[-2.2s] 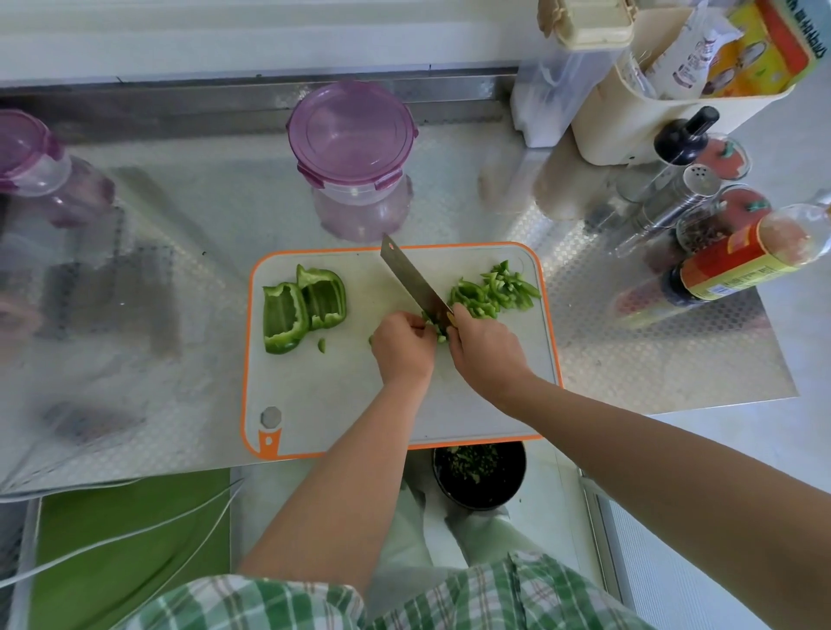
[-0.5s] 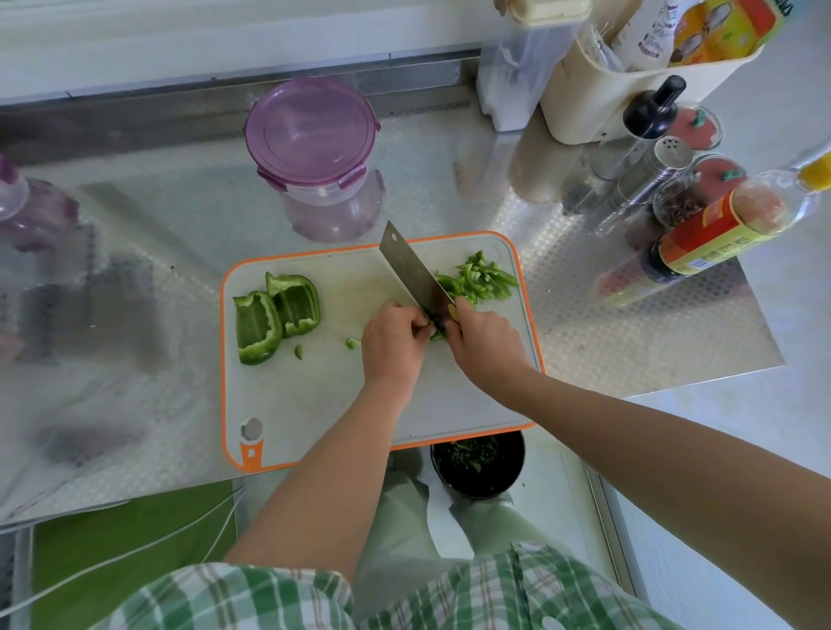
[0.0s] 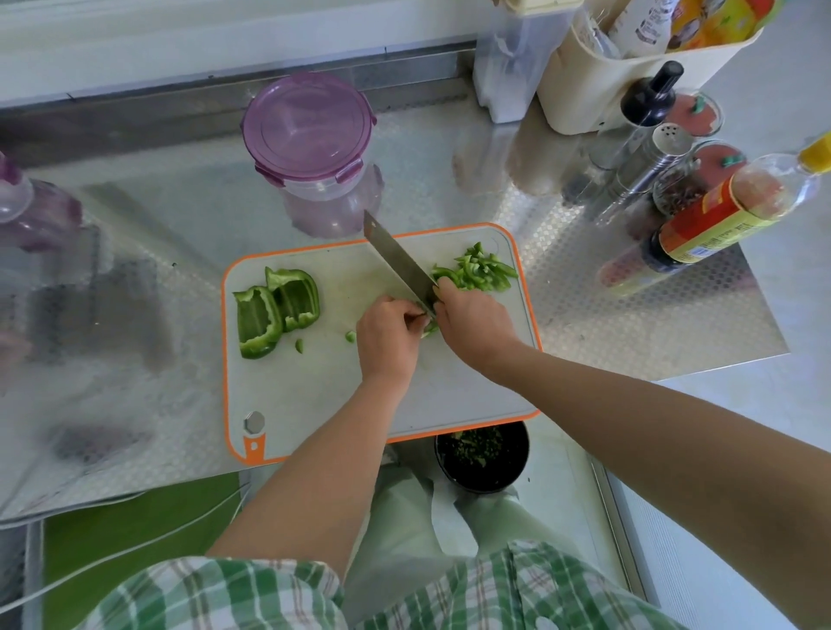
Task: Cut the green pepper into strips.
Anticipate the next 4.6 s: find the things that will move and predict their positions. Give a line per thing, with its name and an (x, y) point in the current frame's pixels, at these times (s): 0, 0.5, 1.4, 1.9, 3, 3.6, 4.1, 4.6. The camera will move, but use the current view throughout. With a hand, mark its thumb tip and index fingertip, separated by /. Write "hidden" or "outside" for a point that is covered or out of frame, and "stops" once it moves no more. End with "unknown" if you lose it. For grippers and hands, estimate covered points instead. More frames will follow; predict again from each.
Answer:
cleaver with black handle: (406, 266) (416, 274) (404, 276) (427, 260) (419, 252) (419, 290) (409, 293) (417, 283)
small green pepper scrap: (351, 335) (351, 335) (351, 335) (351, 335) hidden (387, 337) (405, 331) (417, 337)
left hand: (423, 318)/(424, 317) (418, 311)/(421, 313) (418, 306)/(422, 305) (417, 314)/(421, 313) (395, 313)/(397, 294) (377, 340)/(379, 319) (396, 333)/(400, 334) (407, 332)/(415, 327)
right hand: (445, 303)/(449, 305) (448, 311)/(459, 316) (452, 312)/(448, 308) (450, 299)/(462, 306) (444, 292)/(455, 300) (448, 320)/(460, 329) (435, 328)/(446, 335) (444, 318)/(456, 325)

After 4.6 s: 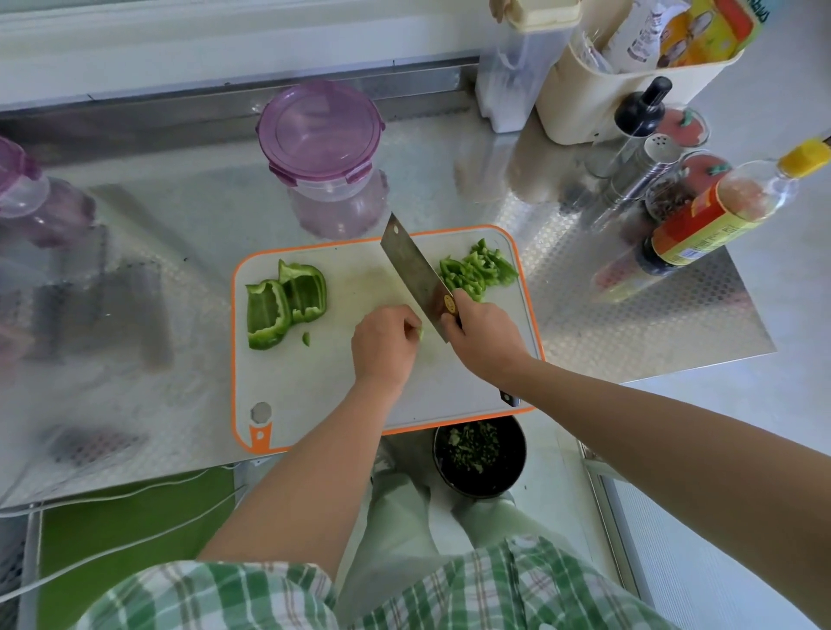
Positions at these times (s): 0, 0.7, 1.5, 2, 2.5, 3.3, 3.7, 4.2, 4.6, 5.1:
cleaver with black handle: (422, 278) (414, 286) (418, 277) (428, 271) (415, 281) (414, 267) (415, 265) (422, 266) (417, 262) (402, 272)
large green pepper section: (304, 290) (304, 290) (304, 290) (304, 290) (304, 290) (304, 287) (392, 297) (400, 313) (395, 302) (384, 297)
small green pepper sliver: (306, 338) (306, 338) (355, 330) (384, 325) hidden hidden hidden hidden hidden hidden
left hand: (411, 326)/(418, 322) (417, 327)/(422, 327) (323, 344)/(303, 341) (376, 332)/(384, 322) (356, 318)/(362, 306) (297, 326)/(299, 320) (407, 308)/(390, 300) (395, 322)/(379, 297) (413, 307)/(378, 294) (402, 292)/(383, 310)
right hand: (448, 312)/(459, 318) (440, 325)/(448, 329) (441, 310)/(449, 322) (450, 304)/(462, 316) (443, 311)/(455, 323) (439, 299)/(452, 312) (442, 297)/(454, 310) (447, 298)/(460, 309) (442, 293)/(454, 306) (435, 302)/(447, 312)

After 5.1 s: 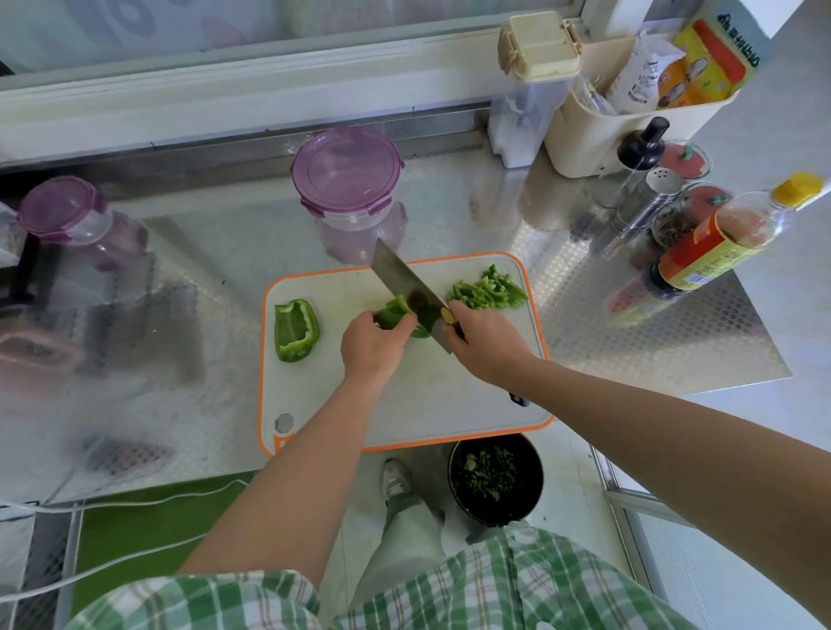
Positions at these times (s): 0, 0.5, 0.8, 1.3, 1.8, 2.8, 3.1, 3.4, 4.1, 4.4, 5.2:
cleaver with black handle: (417, 294) (415, 302) (425, 300) (422, 292) (426, 291) (449, 292) (443, 294) (437, 300) (418, 298) (431, 283) (422, 301)
large green pepper section: (400, 317) (402, 322) (401, 328) (411, 318) (417, 327) (424, 346) stops
left hand: (416, 312)/(399, 329) (417, 322)/(402, 333) (416, 332)/(395, 321) (418, 324)/(399, 308) (435, 336)/(401, 316) (431, 364)/(424, 343) (427, 360)/(422, 344) stops
right hand: (447, 321)/(458, 331) (450, 326)/(455, 325) (454, 327)/(463, 335) (453, 322)/(463, 327) (457, 321)/(468, 327) (470, 319)/(479, 331) (470, 322)/(480, 334) (468, 331)/(477, 340) (448, 328)/(453, 330) (453, 315)/(459, 320) (454, 330)/(458, 332)

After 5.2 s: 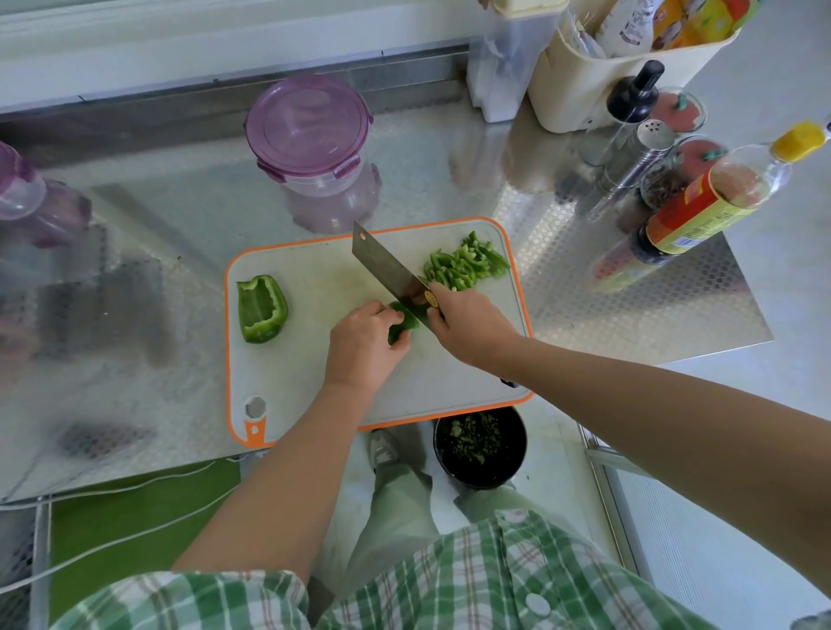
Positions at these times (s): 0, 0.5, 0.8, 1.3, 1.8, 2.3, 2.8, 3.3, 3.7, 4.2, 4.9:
cleaver with black handle: (397, 274) (395, 274) (394, 272) (398, 274) (409, 262) (406, 269) stops
large green pepper section: (401, 321) (402, 319) (401, 319) (401, 318) (384, 317) (380, 317) (371, 308) (367, 316) (351, 319) stops
left hand: (403, 340)/(399, 326) (400, 341)/(396, 327) (401, 340)/(396, 325) (400, 340)/(395, 325) (386, 321)/(386, 305) (396, 303)/(375, 306) (390, 324)/(358, 295) (402, 320)/(399, 319) (406, 318)/(405, 310) (404, 304)/(405, 310) (404, 308)/(404, 316)

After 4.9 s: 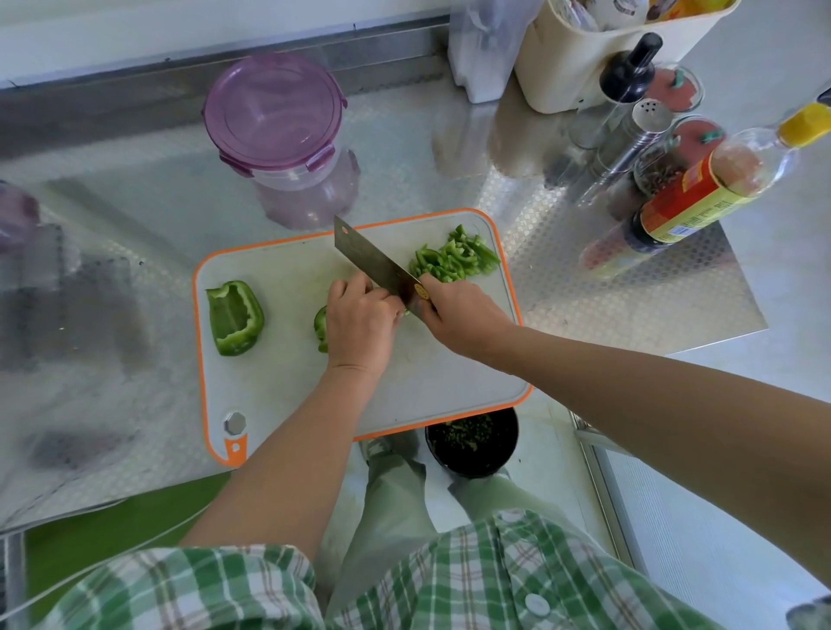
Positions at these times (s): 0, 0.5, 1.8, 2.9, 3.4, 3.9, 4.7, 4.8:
cleaver with black handle: (384, 266) (399, 248) (384, 276) (379, 269) (367, 264) (371, 259) (384, 255) (379, 256)
large green pepper section: (330, 326) (329, 325) (381, 313) (380, 312) (376, 314) stops
left hand: (389, 311)/(390, 319) (392, 317)/(394, 315) (392, 330)/(362, 298) (389, 334)/(356, 294) (388, 341)/(356, 294) (390, 333)/(354, 292) (388, 338)/(356, 292) (390, 331)/(354, 290)
right hand: (416, 296)/(432, 302) (428, 286)/(435, 291) (419, 305)/(426, 307) (415, 300)/(422, 305) (408, 303)/(413, 305) (411, 294)/(418, 299) (414, 290)/(422, 300) (414, 290)/(425, 300)

